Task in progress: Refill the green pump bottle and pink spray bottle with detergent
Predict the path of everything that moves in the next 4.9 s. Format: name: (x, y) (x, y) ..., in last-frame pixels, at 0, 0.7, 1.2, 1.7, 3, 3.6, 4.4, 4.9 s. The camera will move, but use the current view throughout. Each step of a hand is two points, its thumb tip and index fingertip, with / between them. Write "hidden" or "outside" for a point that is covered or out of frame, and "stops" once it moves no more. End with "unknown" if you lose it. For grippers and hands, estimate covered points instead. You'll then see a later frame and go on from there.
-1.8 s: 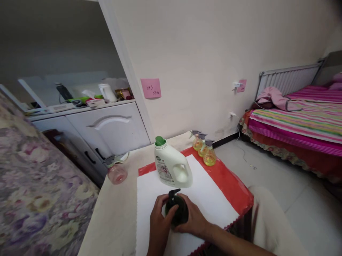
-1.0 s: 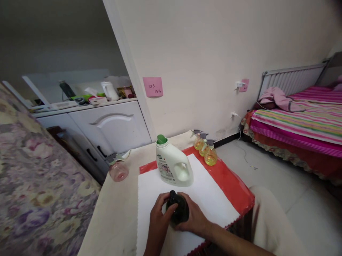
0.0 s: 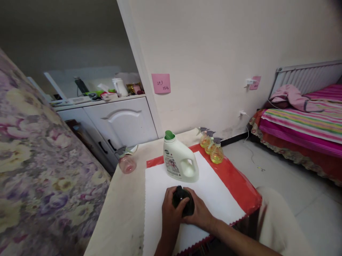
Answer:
dark green pump bottle: (184, 201) (184, 202) (183, 200) (183, 200) (224, 168) (221, 163) (224, 165) (225, 165)
left hand: (184, 197)/(180, 189) (183, 197)/(180, 189) (182, 195)/(181, 187) (182, 195)/(181, 188) (185, 203)/(187, 203) (185, 205)/(187, 203) (185, 206)/(187, 203) (185, 208)/(188, 204)
right hand: (182, 222)/(184, 188) (182, 223)/(184, 189) (182, 224)/(184, 187) (183, 225)/(180, 188) (221, 175)/(227, 159) (221, 169)/(223, 154) (223, 171)/(227, 157) (225, 172)/(231, 158)

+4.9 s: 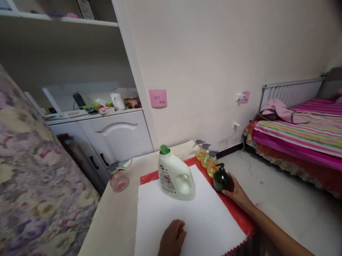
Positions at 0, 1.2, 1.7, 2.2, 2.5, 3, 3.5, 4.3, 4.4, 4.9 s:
translucent pink bottle: (119, 181) hidden (120, 181) (123, 196) (166, 237) (199, 230) (208, 245) outside outside outside
grey and green spray head: (113, 168) hidden (113, 170) (103, 183) (150, 215) (191, 207) (191, 205) (195, 218) stops

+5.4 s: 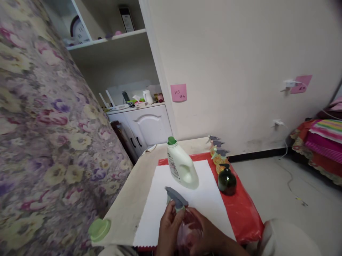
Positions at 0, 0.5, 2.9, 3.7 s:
translucent pink bottle: (190, 233) (191, 231) (188, 226) (187, 217)
grey and green spray head: (177, 198) (175, 197) (138, 186) (151, 193)
left hand: (183, 208)/(183, 199) (181, 207)/(182, 198) (146, 189)/(147, 188) (152, 200)/(149, 196)
right hand: outside/(182, 210) outside/(183, 209) (188, 249)/(186, 207) (189, 234)/(188, 200)

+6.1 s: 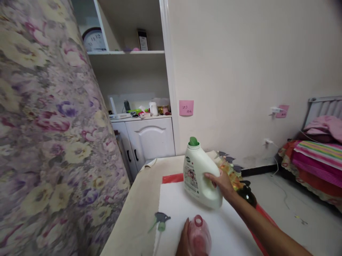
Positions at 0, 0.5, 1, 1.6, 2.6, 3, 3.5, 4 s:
pale green detergent jug: hidden (245, 213) (275, 252) (273, 247) (270, 241) (269, 240) stops
left hand: (202, 249)/(190, 218) outside/(190, 220) (193, 230)/(192, 218) (205, 228)/(206, 217) (206, 225)/(207, 219) stops

